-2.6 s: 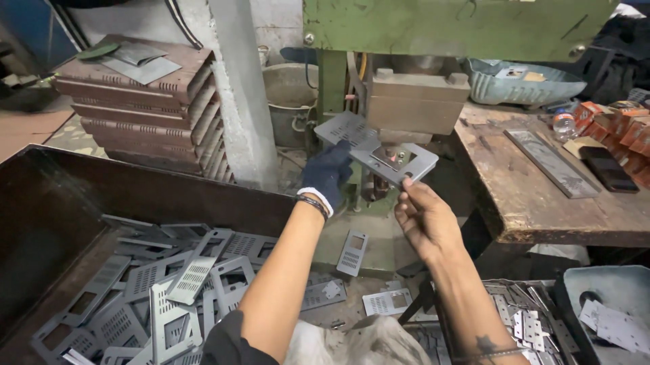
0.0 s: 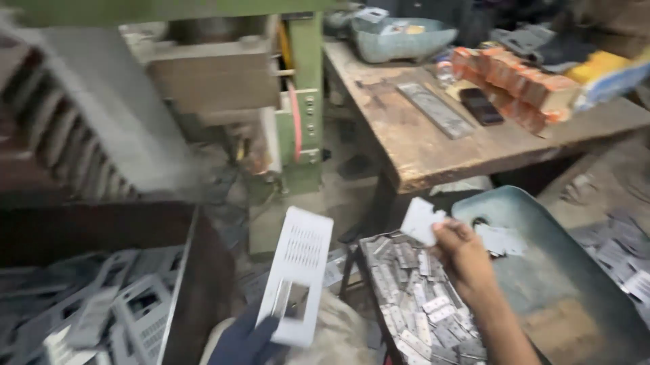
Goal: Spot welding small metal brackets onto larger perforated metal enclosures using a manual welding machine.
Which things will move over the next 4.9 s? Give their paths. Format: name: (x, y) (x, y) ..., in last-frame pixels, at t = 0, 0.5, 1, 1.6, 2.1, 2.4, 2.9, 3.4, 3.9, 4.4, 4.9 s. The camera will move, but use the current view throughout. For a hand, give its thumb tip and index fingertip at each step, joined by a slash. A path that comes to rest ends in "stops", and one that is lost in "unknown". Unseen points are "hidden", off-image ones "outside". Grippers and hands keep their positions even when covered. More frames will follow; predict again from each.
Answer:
perforated metal plate with cutout: hidden (281, 245) (284, 246) (278, 241) (278, 242) (278, 241) (278, 241) (279, 241) (280, 243) (309, 205) (266, 151)
small hinged metal bracket: (422, 221) (285, 266) (278, 272) (272, 266) (271, 266) (271, 265) (271, 266) (272, 264) (273, 265) (303, 227) (267, 163)
right hand: (441, 228)/(445, 226) (296, 266)/(301, 262) (299, 249)/(313, 242) (292, 246)/(297, 243) (291, 246)/(296, 243) (291, 247)/(297, 243) (291, 247)/(296, 242) (292, 248)/(297, 243) (294, 249)/(299, 244) (327, 210)/(331, 207) (284, 141)/(290, 144)

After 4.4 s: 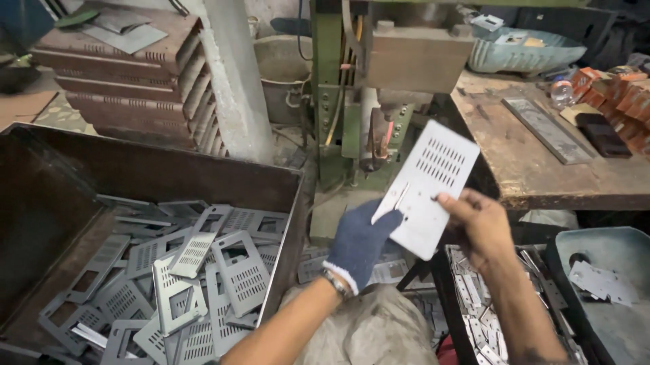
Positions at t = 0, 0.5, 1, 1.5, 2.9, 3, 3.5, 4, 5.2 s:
perforated metal plate with cutout: (427, 188) (395, 129) (392, 139) (393, 136) (395, 124) (394, 122) (394, 131) (413, 133) (422, 202)
small hinged metal bracket: (416, 208) (393, 141) (393, 145) (392, 143) (394, 129) (393, 125) (394, 132) (404, 142) (380, 180)
left hand: (396, 215)/(400, 208) (375, 146)/(381, 142) (374, 147)/(380, 143) (370, 159)/(369, 144) (370, 143)/(372, 133) (369, 142)/(370, 132) (368, 142)/(368, 135) (373, 162)/(375, 144) (378, 227)/(379, 204)
right hand: (439, 198)/(440, 196) (410, 122)/(413, 126) (409, 125)/(412, 128) (409, 122)/(409, 126) (415, 108)/(415, 113) (414, 107)/(415, 112) (416, 108)/(418, 108) (435, 118)/(431, 118) (445, 204)/(435, 198)

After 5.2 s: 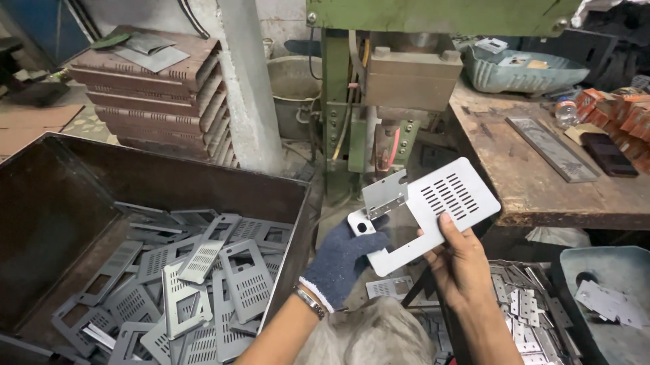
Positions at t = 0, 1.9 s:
left hand: (380, 237)/(383, 216) (282, 274)/(250, 265)
right hand: (448, 218)/(438, 212) (569, 335)/(570, 345)

